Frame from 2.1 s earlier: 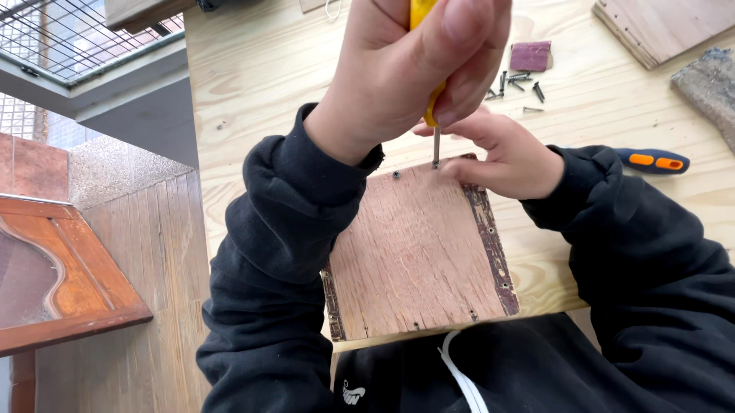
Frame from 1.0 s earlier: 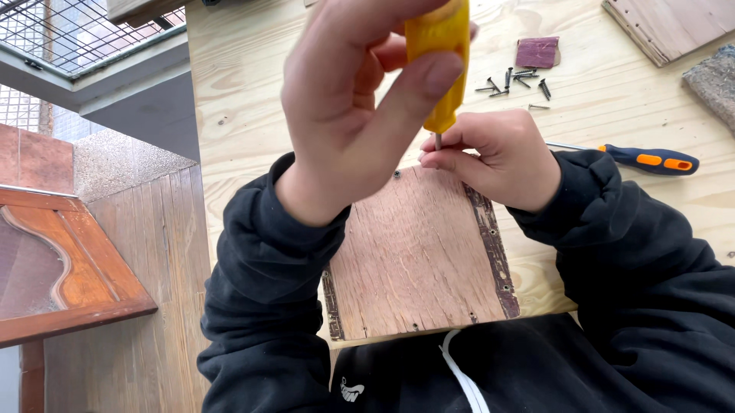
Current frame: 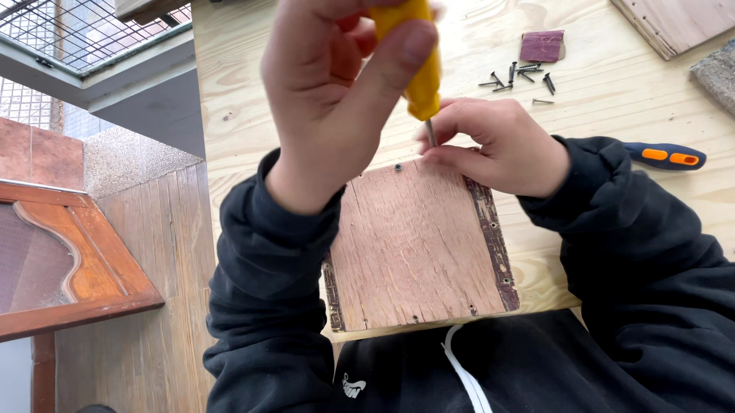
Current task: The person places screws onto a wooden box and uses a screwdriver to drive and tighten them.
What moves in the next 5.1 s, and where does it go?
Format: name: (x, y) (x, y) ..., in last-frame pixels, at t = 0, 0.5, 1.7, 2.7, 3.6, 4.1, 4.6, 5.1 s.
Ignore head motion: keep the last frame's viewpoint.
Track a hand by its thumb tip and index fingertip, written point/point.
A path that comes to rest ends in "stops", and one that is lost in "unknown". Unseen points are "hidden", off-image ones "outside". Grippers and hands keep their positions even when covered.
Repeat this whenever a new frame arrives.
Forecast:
yellow-handled screwdriver: (416, 67) (416, 74) (422, 73) (417, 73) (427, 90) (421, 74) (443, 77) (460, 71)
black screw: (437, 159) (435, 157) hidden (453, 141) (484, 144) (474, 148) (462, 152) (467, 155)
left hand: (418, 39)/(374, 9) (392, 57)/outside (461, 66)/(414, 2) (439, 82)/(453, 10) (456, 108)/(431, 39) (419, 7)/outside (467, 15)/(517, 7) (467, 12)/(481, 61)
right hand: (427, 154)/(436, 144) (428, 162)/(427, 151) (425, 156)/(439, 149) (435, 204)/(423, 159) (433, 204)/(418, 157) (434, 203)/(409, 156) stops

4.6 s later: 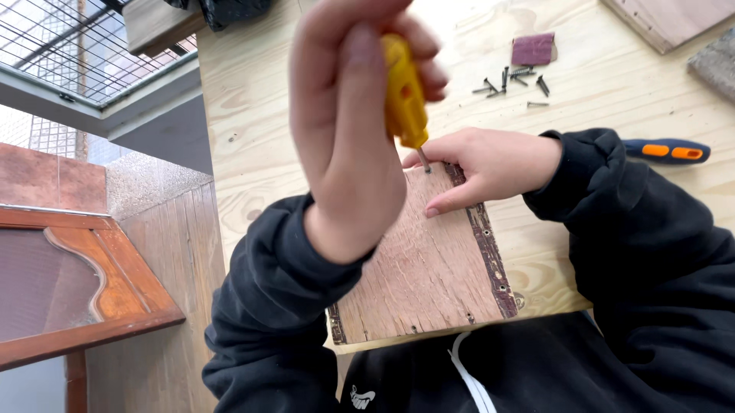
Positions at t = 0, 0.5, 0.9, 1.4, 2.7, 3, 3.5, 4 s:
yellow-handled screwdriver: (403, 101) (418, 94) (397, 131) (369, 106) (455, 93) (430, 125) (416, 122) (430, 141)
black screw: (427, 169) (432, 171) (430, 168) (427, 162) (479, 156) (464, 162) stops
left hand: (415, 46)/(467, 33) (413, 44)/(441, 82) (376, 92)/(370, 141) (348, 88)/(394, 133) (454, 54)/(458, 106) (345, 51)/(380, 96) (336, 66)/(397, 91) (365, 118)/(407, 94)
right hand: (430, 212)/(404, 169) (429, 210)/(404, 170) (430, 214)/(404, 174) (431, 215)/(403, 170) (428, 211)/(405, 173) (429, 214)/(408, 176) (429, 214)/(407, 175) (430, 215)/(418, 178)

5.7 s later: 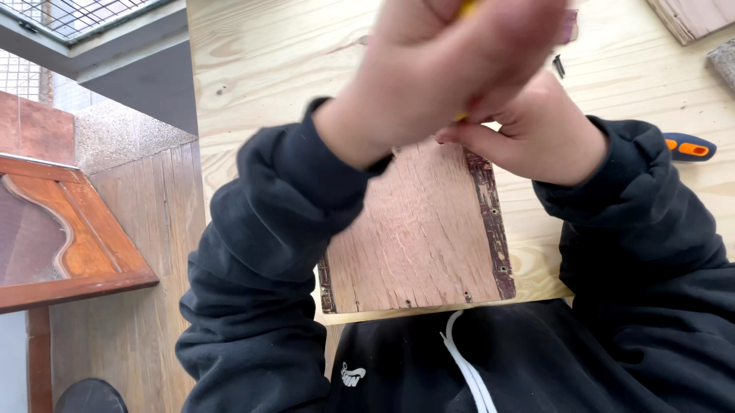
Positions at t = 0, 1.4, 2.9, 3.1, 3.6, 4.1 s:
yellow-handled screwdriver: hidden (445, 71) hidden (462, 51) (453, 61) (455, 70)
right hand: (449, 129)/(459, 129) (435, 128)/(422, 127) (436, 130)/(422, 129) (439, 122)/(435, 123) (432, 126)/(439, 124) (436, 129)/(443, 127)

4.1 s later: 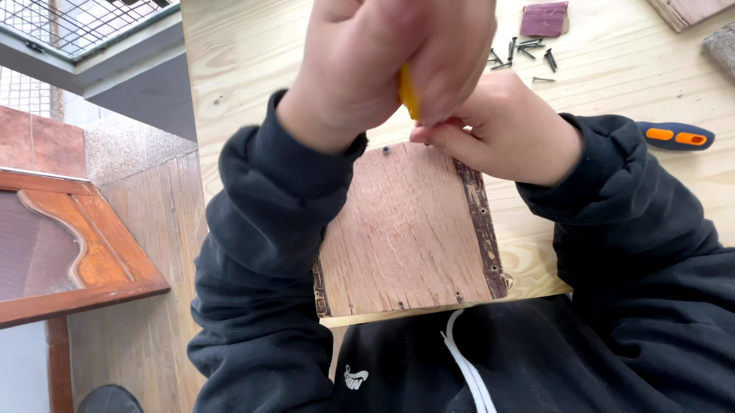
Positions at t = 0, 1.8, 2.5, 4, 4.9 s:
yellow-handled screwdriver: (409, 80) (416, 58) (407, 36) (381, 89) (106, 248)
left hand: (428, 7)/(430, 101) (439, 9)/(481, 28) outside/(437, 56) (348, 32)/(386, 98) outside/(14, 291)
right hand: (420, 130)/(427, 128) (426, 132)/(423, 139) (434, 120)/(442, 133) unknown

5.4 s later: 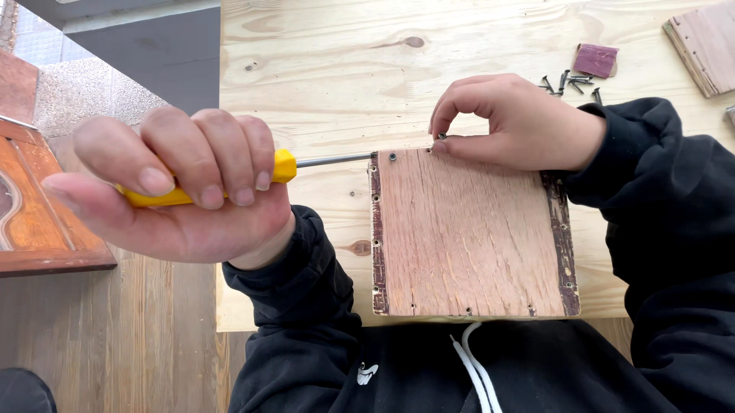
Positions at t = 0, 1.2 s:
yellow-handled screwdriver: (239, 176) (408, 83)
black screw: (441, 137) (424, 142)
left hand: (59, 187)/(161, 182) outside/(398, 35)
right hand: (439, 146)/(436, 137) (424, 150)/(431, 145)

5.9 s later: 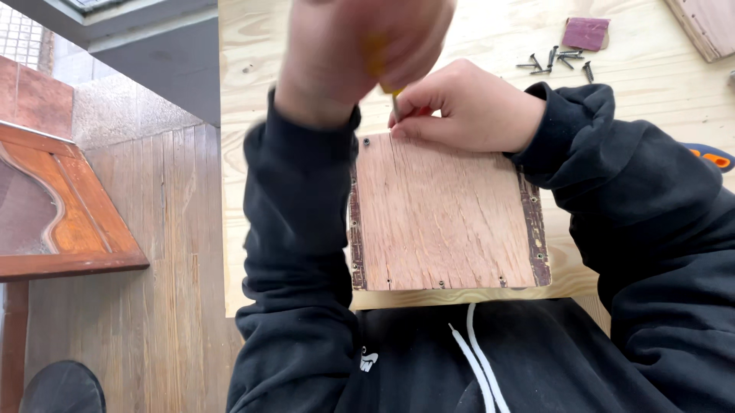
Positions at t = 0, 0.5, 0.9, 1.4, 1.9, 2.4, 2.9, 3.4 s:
yellow-handled screwdriver: hidden (375, 43) (370, 45) (361, 49) (365, 61) (356, 78) (351, 87) (370, 59)
right hand: (395, 128)/(398, 128) (397, 131)/(402, 131) (404, 128)/(397, 131) (399, 123)/(385, 125) (398, 127)/(396, 124) (398, 132)/(379, 118) (397, 140)/(383, 131) (398, 134)/(406, 136)

